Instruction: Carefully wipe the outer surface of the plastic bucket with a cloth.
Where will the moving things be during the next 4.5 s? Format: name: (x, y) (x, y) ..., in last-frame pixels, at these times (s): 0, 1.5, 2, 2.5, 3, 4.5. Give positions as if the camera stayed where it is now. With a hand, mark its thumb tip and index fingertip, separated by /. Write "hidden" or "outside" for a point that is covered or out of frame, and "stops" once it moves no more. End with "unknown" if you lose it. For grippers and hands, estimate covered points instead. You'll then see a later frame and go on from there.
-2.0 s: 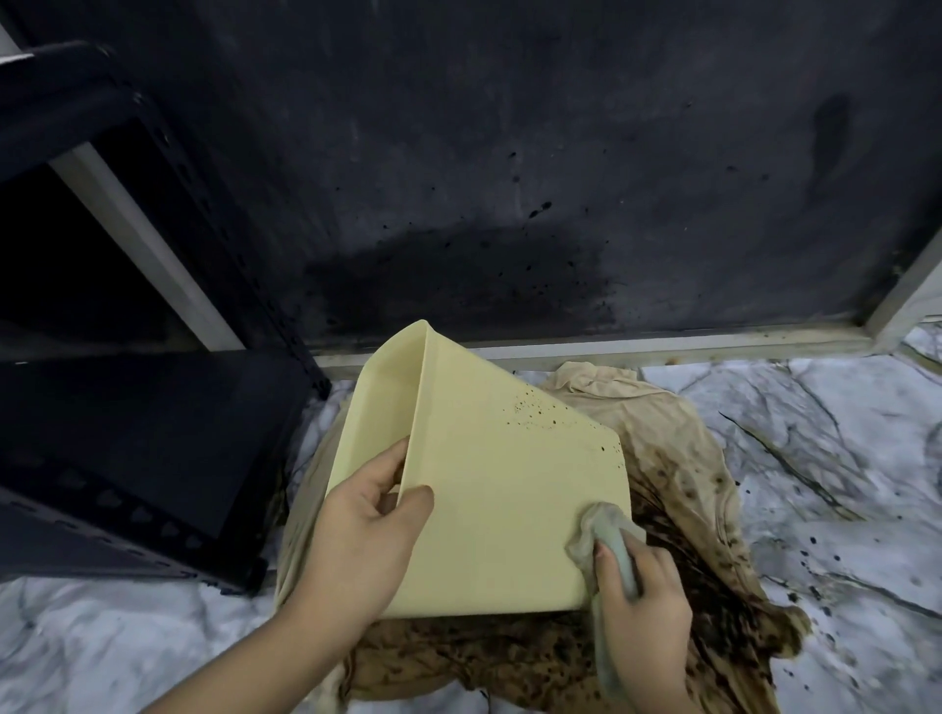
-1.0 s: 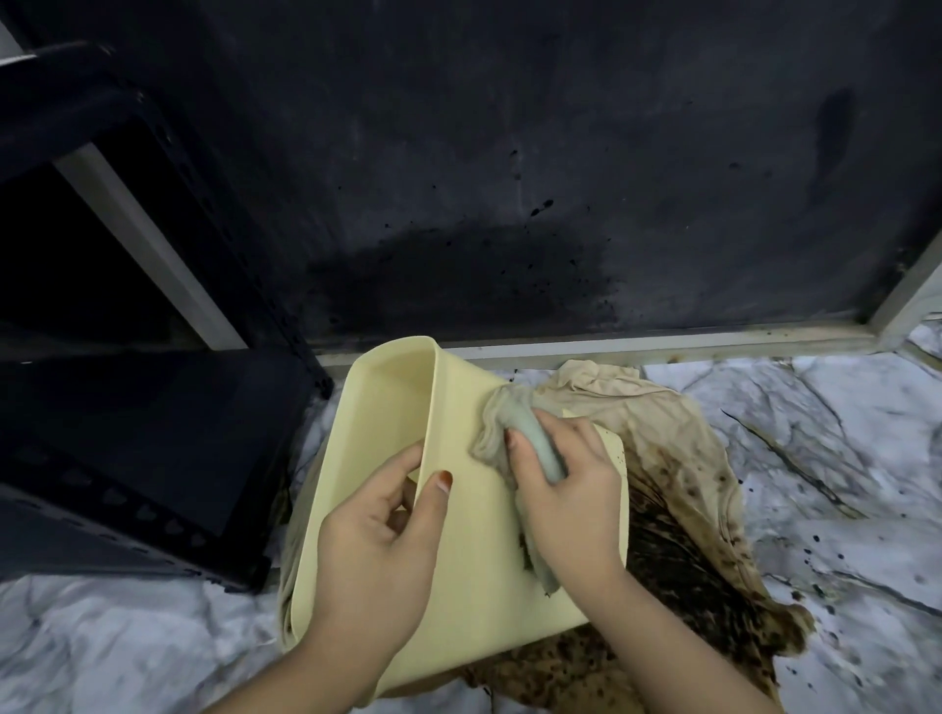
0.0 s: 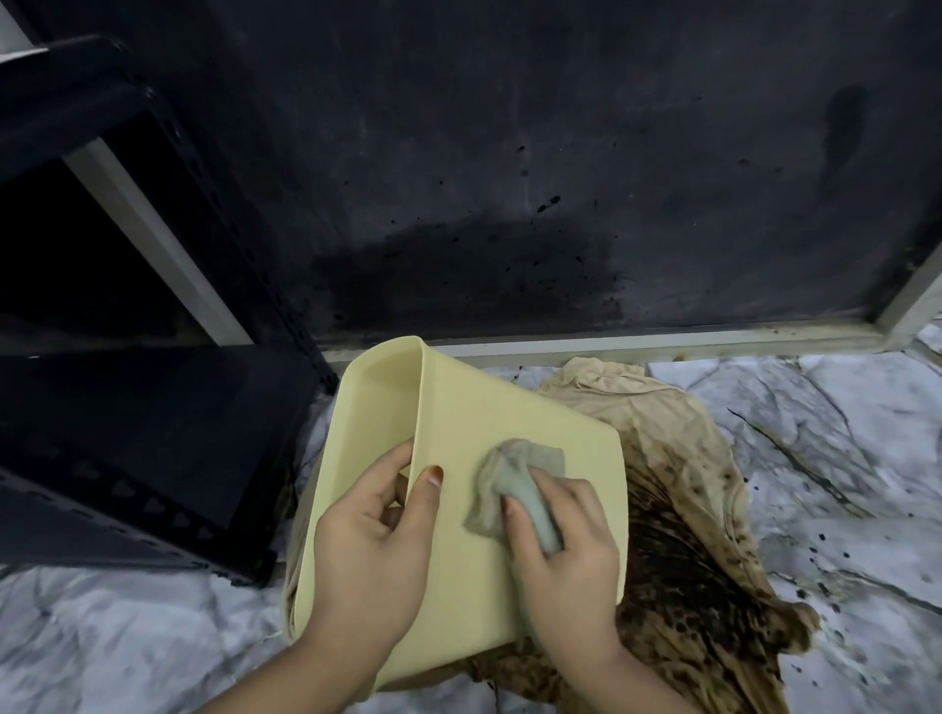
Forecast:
pale yellow plastic bucket: (456, 508) (467, 509) (458, 539) (478, 465) (473, 466) (476, 472)
light green wiping cloth: (518, 493) (621, 543) (624, 565) (556, 508) (559, 451) (637, 459)
left hand: (436, 468)/(450, 443) (390, 447)/(408, 409) (369, 379)/(373, 425) (429, 420)/(439, 425) (431, 426)/(437, 431) (440, 444)/(443, 409)
right hand: (513, 497)/(516, 464) (631, 528)/(630, 526) (626, 559)/(630, 552) (554, 511)/(561, 482) (559, 446)/(553, 420) (639, 447)/(638, 442)

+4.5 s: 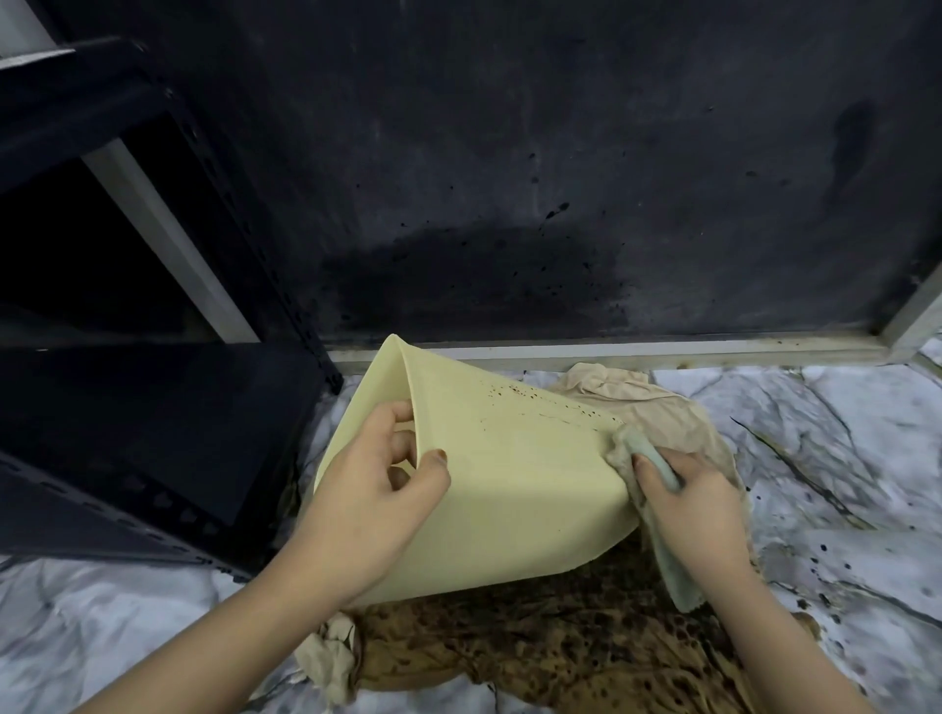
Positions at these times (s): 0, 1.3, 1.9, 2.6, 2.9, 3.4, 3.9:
light green wiping cloth: (642, 465) (541, 435) (642, 506) (530, 401) (623, 449) (613, 531) (515, 432)
left hand: (451, 445)/(454, 411) (427, 418)/(449, 395) (425, 411)/(448, 386) (436, 430)/(454, 402) (419, 425)/(431, 393) (428, 420)/(450, 394) (433, 424)/(454, 393)
right hand: (644, 454)/(643, 448) (541, 428)/(538, 410) (643, 506)/(644, 489) (534, 391)/(538, 373) (627, 439)/(627, 444) (608, 538)/(615, 513) (514, 428)/(518, 395)

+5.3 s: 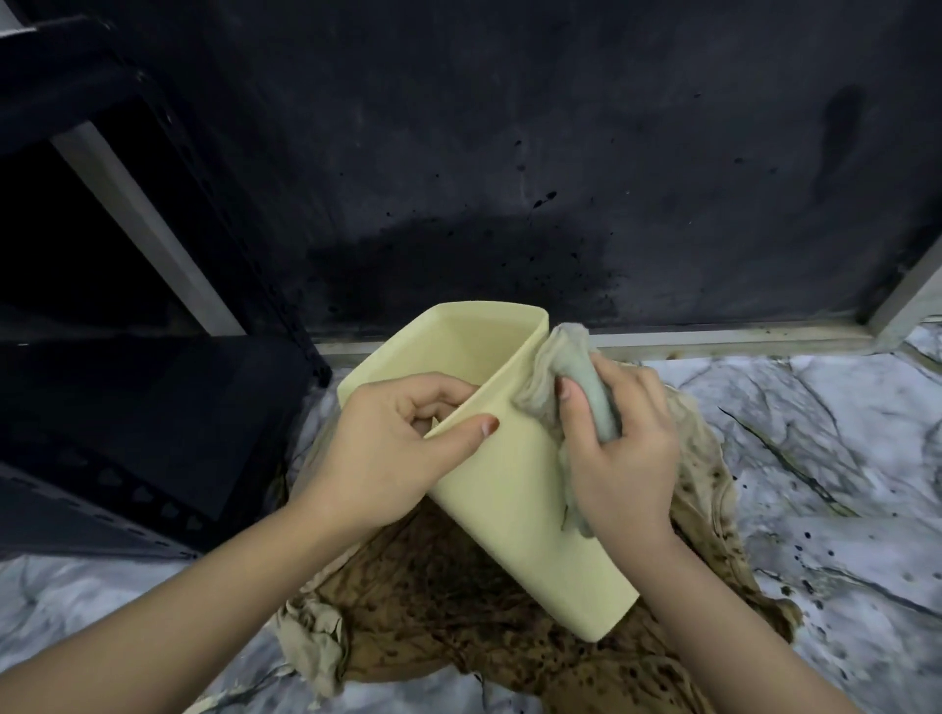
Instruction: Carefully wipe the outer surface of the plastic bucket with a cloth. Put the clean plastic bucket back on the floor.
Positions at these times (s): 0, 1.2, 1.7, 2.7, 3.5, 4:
pale yellow plastic bucket: (508, 464) (539, 496) (533, 512) (498, 425) (497, 415) (497, 415)
light green wiping cloth: (571, 383) (652, 476) (653, 554) (576, 445) (629, 454) (728, 579)
left hand: (501, 418)/(503, 410) (485, 504)/(425, 473) (422, 558)/(407, 552) (398, 454)/(409, 443) (383, 464)/(374, 439) (223, 701)/(252, 464)
right hand: (570, 377)/(573, 348) (633, 451)/(640, 457) (635, 551)/(650, 531) (566, 436)/(571, 418) (610, 442)/(637, 445) (702, 601)/(717, 506)

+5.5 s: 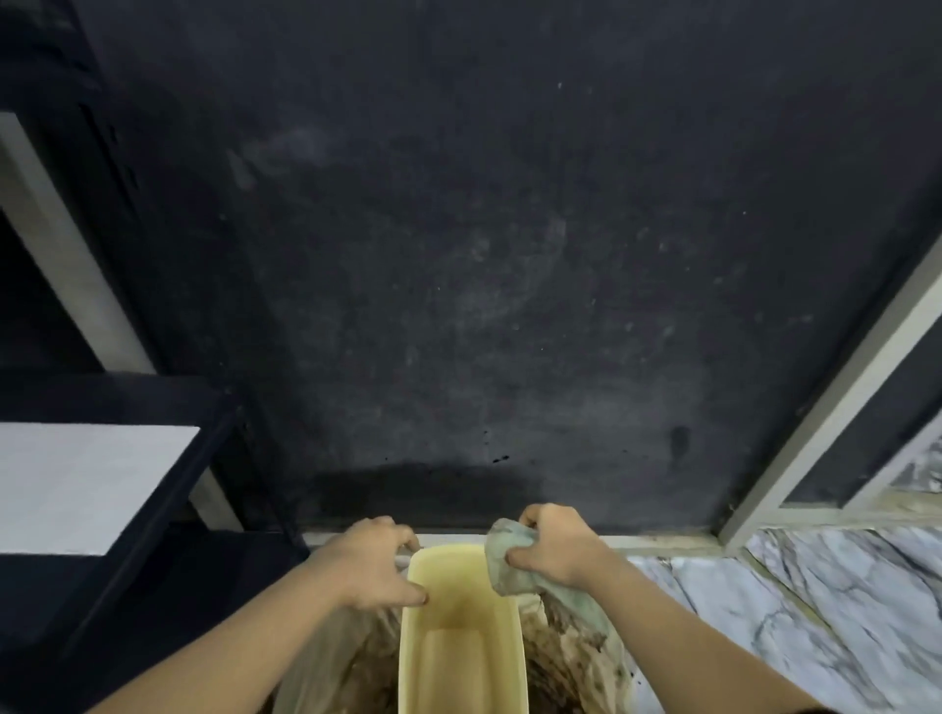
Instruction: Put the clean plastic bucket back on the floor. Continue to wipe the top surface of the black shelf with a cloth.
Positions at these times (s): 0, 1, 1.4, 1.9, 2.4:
light green wiping cloth: (515, 562) (721, 156) (687, 121) outside outside
left hand: (433, 596)/(422, 545) (361, 87)/(333, 145) (253, 18)/(247, 102) unknown
right hand: (508, 554)/(521, 544) (699, 107)/(684, 119) (663, 79)/(651, 88) outside outside

